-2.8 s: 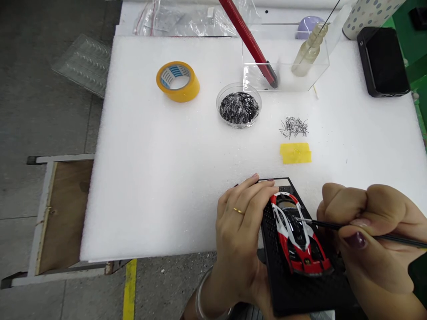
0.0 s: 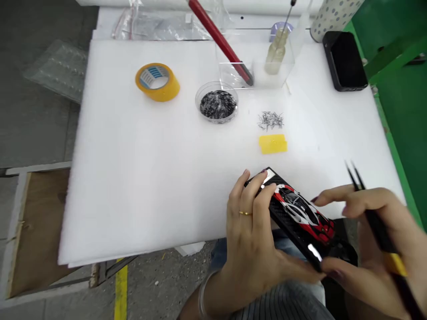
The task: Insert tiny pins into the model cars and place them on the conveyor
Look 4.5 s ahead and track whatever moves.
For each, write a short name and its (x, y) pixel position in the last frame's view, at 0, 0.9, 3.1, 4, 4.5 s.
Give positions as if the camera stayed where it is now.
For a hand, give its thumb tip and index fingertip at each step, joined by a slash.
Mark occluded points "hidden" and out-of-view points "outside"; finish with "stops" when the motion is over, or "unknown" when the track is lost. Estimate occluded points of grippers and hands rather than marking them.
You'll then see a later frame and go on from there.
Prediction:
red and white model car on black base: hidden outside (328, 204) (265, 207) (266, 204)
black tweezers with yellow band: (386, 244) (363, 250) (419, 285) (326, 28) (378, 169)
thin glue needle with ball end: (287, 20) (287, 20) hidden (291, 22) (315, 166)
left hand: (345, 273)/(276, 185) (347, 273)/(293, 213) (309, 261)/(256, 182) (275, 240)/(253, 177) (282, 247)/(254, 180)
right hand: (318, 256)/(346, 218) (312, 228)/(351, 243) (363, 225)/(418, 251) outside/(304, 13) (325, 134)/(342, 164)

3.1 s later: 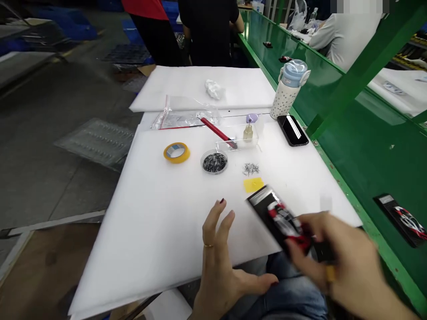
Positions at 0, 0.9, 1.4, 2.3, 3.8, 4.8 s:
red and white model car on black base: (284, 222) (248, 232) (248, 230) (245, 229) (244, 222) (243, 222)
black tweezers with yellow band: (327, 262) (266, 127) (293, 196) hidden (268, 148) (279, 155)
thin glue needle with ball end: hidden (251, 123) (273, 198) hidden (251, 122) (251, 122)
left hand: (279, 269)/(235, 211) (259, 264)/(238, 210) (265, 268)/(238, 212) (261, 263)/(235, 209) (244, 241)/(234, 208) (248, 248)/(234, 208)
right hand: (301, 232)/(323, 241) (250, 114)/(254, 122) (270, 180)/(283, 195) unknown

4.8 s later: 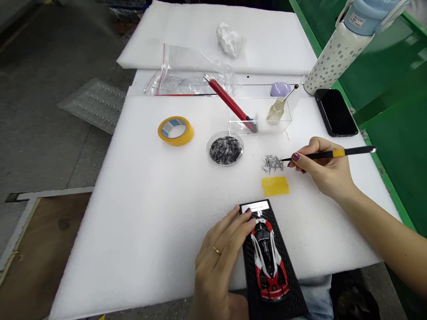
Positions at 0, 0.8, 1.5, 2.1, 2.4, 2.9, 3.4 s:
black tweezers with yellow band: (328, 155) (332, 139) (324, 138) stops
left hand: (270, 294)/(252, 224) (283, 306)/(253, 222) (271, 285)/(253, 224) unknown
right hand: (286, 155)/(303, 160) (296, 145)/(309, 151) (296, 147)/(306, 149) stops

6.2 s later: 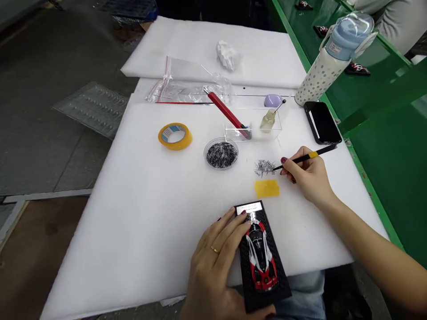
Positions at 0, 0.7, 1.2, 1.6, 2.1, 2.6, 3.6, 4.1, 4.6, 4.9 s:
black tweezers with yellow band: (305, 157) (311, 159) (347, 169) (351, 201) (343, 191) (343, 180) (339, 183) (317, 199) stops
tiny metal pin: hidden hidden hidden hidden (294, 192) (300, 192) (295, 189) (270, 187) stops
right hand: (277, 160)/(291, 164) (282, 159)/(293, 164) (312, 173)/(319, 176) (315, 197)/(323, 199) (310, 185)/(321, 195) (313, 177)/(325, 187) (308, 178)/(319, 187) (287, 190)/(298, 196) (280, 188)/(292, 197) (282, 189)/(293, 196)

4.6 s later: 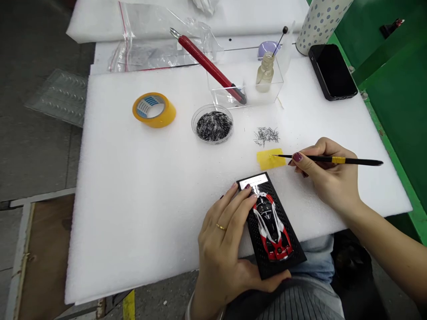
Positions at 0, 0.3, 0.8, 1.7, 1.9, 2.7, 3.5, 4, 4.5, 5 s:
black tweezers with yellow band: (328, 159) (329, 159) (334, 158) (336, 203) (334, 206) (329, 206) stops
tiny metal pin: (273, 156) (273, 155) (276, 153) (268, 197) (270, 202) (267, 204) stops
left hand: (293, 270)/(254, 198) (294, 273)/(255, 198) (294, 273)/(253, 197) (300, 291)/(245, 190) (277, 246)/(246, 191) (294, 284)/(246, 189) (269, 236)/(247, 191) (287, 263)/(246, 190) (269, 232)/(248, 190) (296, 266)/(247, 190)
right hand: (287, 154)/(302, 162) (289, 153)/(302, 162) (298, 153)/(309, 160) (308, 197)/(319, 208) (307, 201)/(317, 209) (302, 203)/(315, 210) (304, 204)/(317, 211) (303, 206)/(315, 211) (302, 204)/(316, 210) (305, 206)/(317, 213)

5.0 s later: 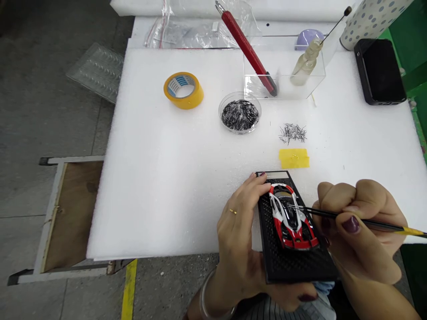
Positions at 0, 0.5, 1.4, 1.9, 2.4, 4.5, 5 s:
red and white model car on black base: (294, 224) (293, 223) (294, 223) (293, 222) (299, 216) hidden hidden
red and white model car on black base: hidden hidden hidden hidden hidden (326, 226) (278, 217)
black tweezers with yellow band: (372, 224) (373, 223) (374, 223) (393, 220) (365, 260) (341, 238) (349, 52)
left hand: (317, 278)/(270, 187) (295, 246)/(270, 188) (312, 287)/(271, 188) (331, 310)/(272, 189) (326, 262)/(296, 214) (270, 243)/(254, 206) (265, 245)/(271, 186)
right hand: (338, 216)/(353, 226) (339, 214)/(355, 224) (342, 212)/(358, 224) (379, 198)/(358, 196) (313, 238)/(345, 250) (321, 256)/(343, 236) (342, 17)/(332, 40)

